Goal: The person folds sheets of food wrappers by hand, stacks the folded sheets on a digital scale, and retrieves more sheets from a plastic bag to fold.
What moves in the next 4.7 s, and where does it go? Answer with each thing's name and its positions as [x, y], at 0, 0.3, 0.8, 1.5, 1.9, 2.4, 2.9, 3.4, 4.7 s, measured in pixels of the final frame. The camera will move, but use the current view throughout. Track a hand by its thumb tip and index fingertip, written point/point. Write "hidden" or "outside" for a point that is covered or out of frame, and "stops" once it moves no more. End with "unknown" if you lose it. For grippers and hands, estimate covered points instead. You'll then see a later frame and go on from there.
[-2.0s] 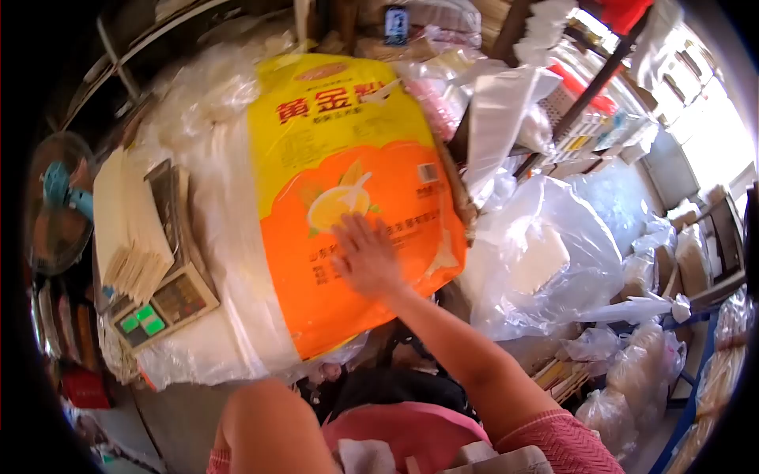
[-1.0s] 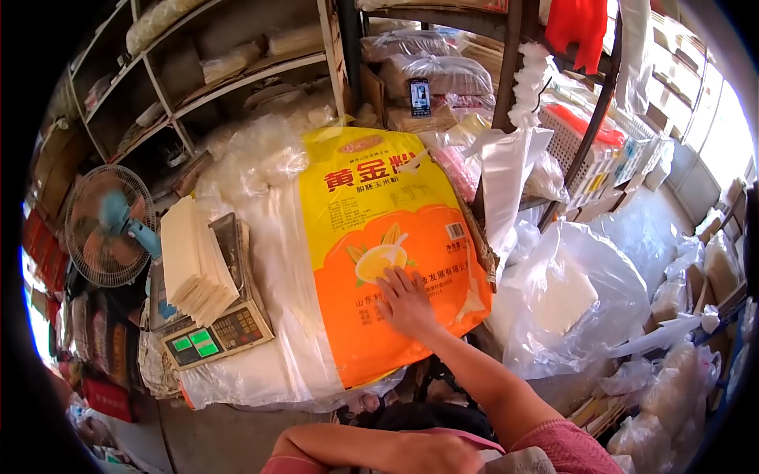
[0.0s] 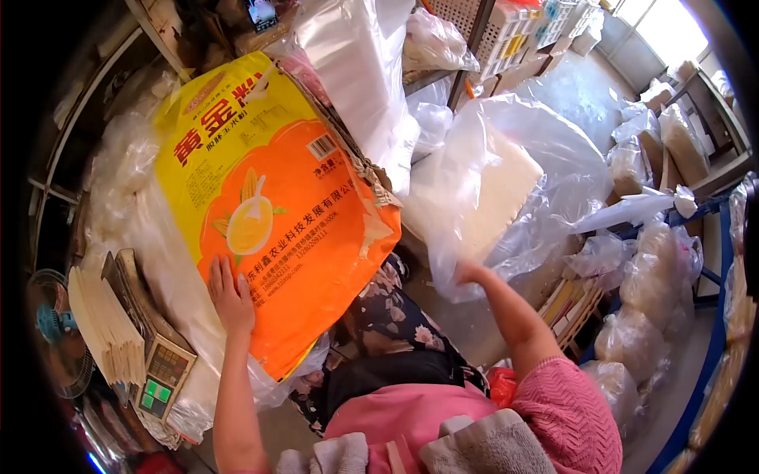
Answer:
large clear plastic bag: [510, 196] [507, 192] [499, 196] [494, 189] [490, 188] [492, 190] [486, 190] [488, 186] [482, 188]
thick stack of unfolded cream wrappers: [486, 196] [486, 196] [470, 185] [464, 187] [461, 186] [464, 188] [461, 188] [462, 185] [459, 175]
right hand: [455, 274]/[453, 269] [478, 235]/[488, 225] [486, 255]/[485, 260] [473, 245]/[467, 250] [472, 247]/[465, 252] [471, 245]/[463, 250] [472, 248]/[463, 251] [479, 239]/[471, 242] [470, 221]/[470, 226]

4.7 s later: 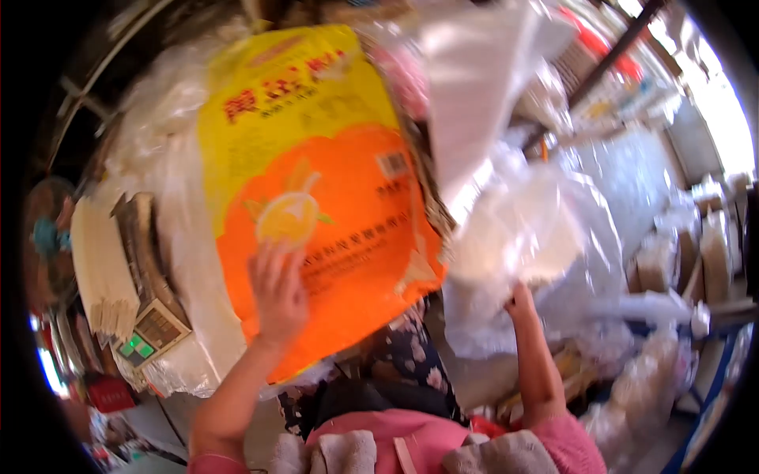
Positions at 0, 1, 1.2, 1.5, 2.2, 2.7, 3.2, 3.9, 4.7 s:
large clear plastic bag: [534, 255] [555, 221] [551, 219] [546, 236] [553, 273] [500, 419] [500, 419] [500, 419] [549, 270]
thick stack of unfolded cream wrappers: [517, 235] [514, 249] [512, 247] [517, 243] [589, 234] [509, 402] [258, 184] [278, 243] [278, 243]
left hand: [306, 286]/[307, 260] [474, 280]/[469, 265] [464, 291]/[465, 275] [465, 309]/[466, 291] [478, 300]/[480, 265] [418, 389]/[416, 355] [148, 330]/[156, 308] [414, 353]/[445, 327] [465, 303]/[469, 290]
right hand: [507, 278]/[505, 283] [509, 276]/[504, 281] [518, 270]/[513, 276] [544, 260]/[537, 266] [673, 279]/[685, 249] unknown

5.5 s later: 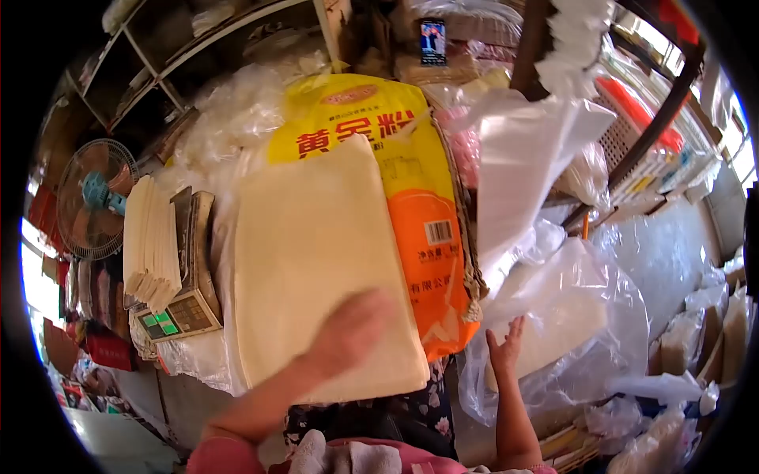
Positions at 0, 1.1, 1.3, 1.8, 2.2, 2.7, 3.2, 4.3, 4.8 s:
large clear plastic bag: [563, 332] [544, 308] [547, 311] [547, 323] [541, 314] [552, 338] stops
thick stack of unfolded cream wrappers: [323, 273] [323, 273] [323, 273] [323, 273] [323, 273] [323, 273] [327, 277] [297, 292] [297, 291]
left hand: [379, 331]/[390, 309] [317, 288]/[315, 255] [318, 288]/[317, 257] [319, 287]/[320, 256] [320, 287]/[320, 255] [316, 289]/[313, 259] [274, 326]/[263, 295] [257, 389]/[245, 357] [259, 388]/[245, 356]
right hand: [492, 332]/[519, 316] [444, 310]/[448, 297] [456, 327]/[461, 314] [516, 336]/[516, 335] [554, 246]/[567, 237] [534, 327]/[540, 317] [423, 365]/[435, 345] [270, 386]/[266, 381] [263, 381]/[263, 375]

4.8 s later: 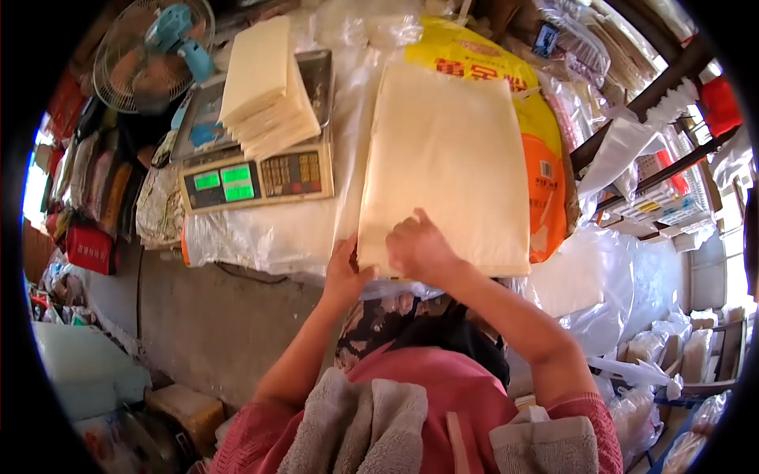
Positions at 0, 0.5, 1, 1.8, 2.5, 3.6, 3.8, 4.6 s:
single cream wrapper sheet: hidden [457, 170] [470, 158] [549, 51] [511, 151] [455, 172] [458, 169] [475, 164]
left hand: [374, 270]/[363, 232] [373, 269]/[365, 233] [393, 234]/[400, 199] [453, 183]/[437, 149] [425, 195]/[413, 157] [421, 217]/[413, 185] [423, 227]/[413, 196] [381, 185]/[349, 147]
right hand: [392, 258]/[394, 251] [378, 262]/[382, 257] [455, 215]/[464, 187] outside [517, 232]/[502, 200] [520, 191]/[528, 184] [520, 190]/[536, 167] [491, 206]/[477, 179]

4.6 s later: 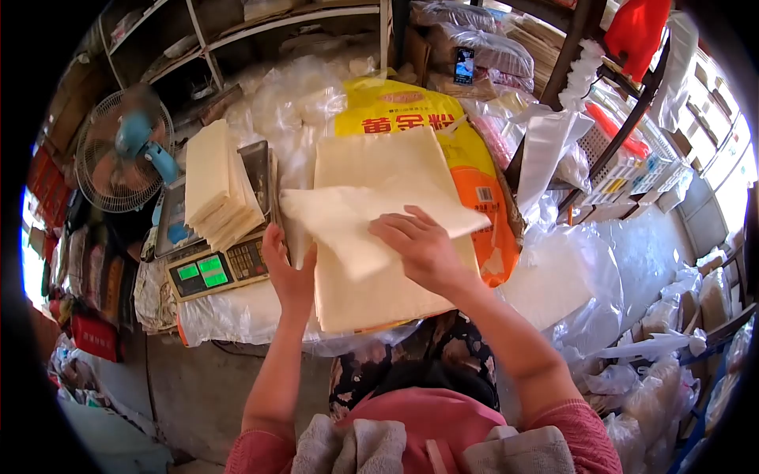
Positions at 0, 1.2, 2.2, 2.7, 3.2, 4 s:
single cream wrapper sheet: [377, 219] [383, 233] [386, 221] [412, 249] [188, 150] [206, 168]
left hand: [317, 255]/[284, 229] [341, 268]/[337, 251] [367, 232]/[354, 213] [389, 270]/[372, 245] [185, 185]/[168, 153] [179, 176]/[182, 172]
right hand: [403, 250]/[381, 231] [434, 280]/[424, 239] [410, 230]/[407, 206] [422, 254]/[425, 242] [397, 250]/[402, 223] [399, 251]/[401, 229]

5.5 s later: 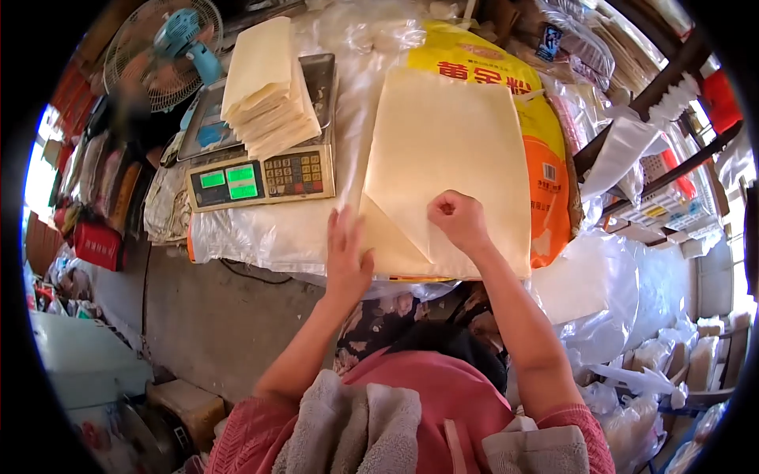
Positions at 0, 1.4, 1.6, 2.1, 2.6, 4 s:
single cream wrapper sheet: [445, 175] [513, 63] [569, 10] [463, 176] [468, 165] [472, 172]
left hand: [368, 251]/[359, 219] [427, 155]/[398, 128] [428, 156]/[399, 126] [387, 217]/[406, 208] [372, 227]/[372, 223] [397, 210]/[393, 175]
right hand: [425, 214]/[427, 212] [534, 25]/[536, 35] [595, 6]/[588, 3] [508, 260]/[496, 238] [536, 267]/[540, 251] [453, 220]/[444, 187]

